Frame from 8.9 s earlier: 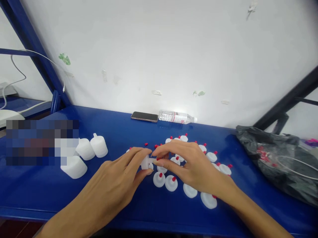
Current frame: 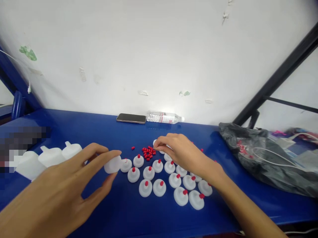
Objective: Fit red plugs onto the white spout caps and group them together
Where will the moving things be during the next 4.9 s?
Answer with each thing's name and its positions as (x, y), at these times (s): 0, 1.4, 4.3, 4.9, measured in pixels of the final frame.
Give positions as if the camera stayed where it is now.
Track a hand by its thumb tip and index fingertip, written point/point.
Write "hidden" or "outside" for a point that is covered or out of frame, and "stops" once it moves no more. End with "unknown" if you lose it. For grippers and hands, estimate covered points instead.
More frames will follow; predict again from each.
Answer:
white spout cap: hidden hidden (99, 165) (116, 172)
right hand: (158, 147)/(156, 153) (146, 164)/(153, 181) (157, 152)/(160, 160) (157, 157)/(161, 161)

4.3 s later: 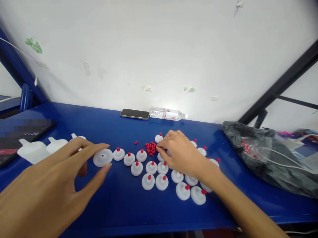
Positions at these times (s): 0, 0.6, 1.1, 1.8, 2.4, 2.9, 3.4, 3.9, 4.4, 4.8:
white spout cap: (103, 157) (119, 165) (125, 165) (136, 167) (132, 163) (133, 165) (133, 166) (135, 166) stops
left hand: (106, 157)/(105, 146) (119, 167)/(124, 155) (127, 164)/(131, 155) (129, 168)/(139, 161) (130, 165)/(135, 155) (131, 168)/(136, 157) (133, 167)/(137, 159) (132, 167)/(140, 155) (130, 166)/(139, 151) (135, 165)/(143, 147)
right hand: (160, 147)/(163, 156) (159, 153)/(163, 157) (154, 149)/(151, 148) (140, 170)/(139, 162) (151, 164)/(152, 165) (158, 173)/(154, 178) (154, 165)/(154, 167) (144, 167)/(142, 161) (144, 166)/(142, 158) (143, 164)/(144, 161)

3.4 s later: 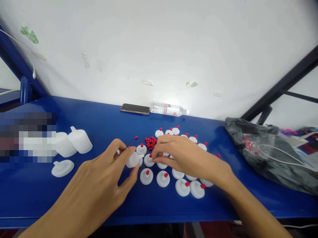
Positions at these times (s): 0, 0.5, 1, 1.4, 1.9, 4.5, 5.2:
white spout cap: (63, 168) (63, 168) (63, 168) (63, 168) (63, 168) (105, 167) (115, 165)
left hand: (132, 161)/(136, 153) (132, 160)/(139, 149) (129, 159)/(139, 145) (134, 159)/(142, 141) (136, 163)/(141, 144) (102, 166)/(109, 160) unknown
right hand: (154, 159)/(154, 162) (143, 161)/(142, 155) (144, 160)/(142, 152) (143, 158)/(144, 155) (141, 152)/(144, 156) (154, 147)/(153, 147) (155, 143)/(155, 146)

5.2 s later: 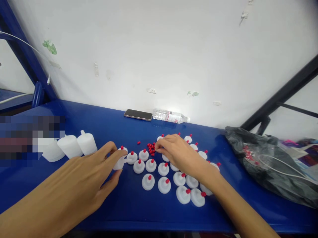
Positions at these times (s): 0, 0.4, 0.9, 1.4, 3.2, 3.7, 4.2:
white spout cap: (119, 168) (128, 166) (134, 163) (141, 164) hidden hidden hidden
white spout cap: hidden hidden hidden hidden (118, 171) (119, 166) (126, 158)
small red plug: hidden (144, 151) (146, 159) (149, 157) hidden hidden hidden
right hand: (157, 149)/(157, 151) (146, 155)/(145, 157) (142, 159)/(142, 162) (151, 159)/(154, 176) (157, 148)/(177, 160) (161, 148)/(161, 151) (158, 145)/(156, 146)

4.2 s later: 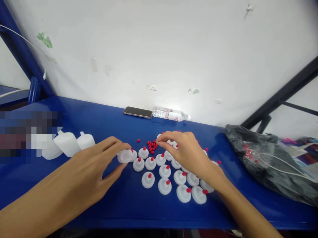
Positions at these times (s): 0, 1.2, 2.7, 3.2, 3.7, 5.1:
white spout cap: (125, 156) (138, 158) (162, 147) hidden hidden hidden
white spout cap: hidden hidden hidden (113, 167) hidden (129, 155)
right hand: (158, 143)/(156, 144) (146, 150)/(147, 163) (166, 143)/(162, 146) (160, 142)/(158, 141) (158, 146)/(157, 148) (152, 152)/(146, 146)

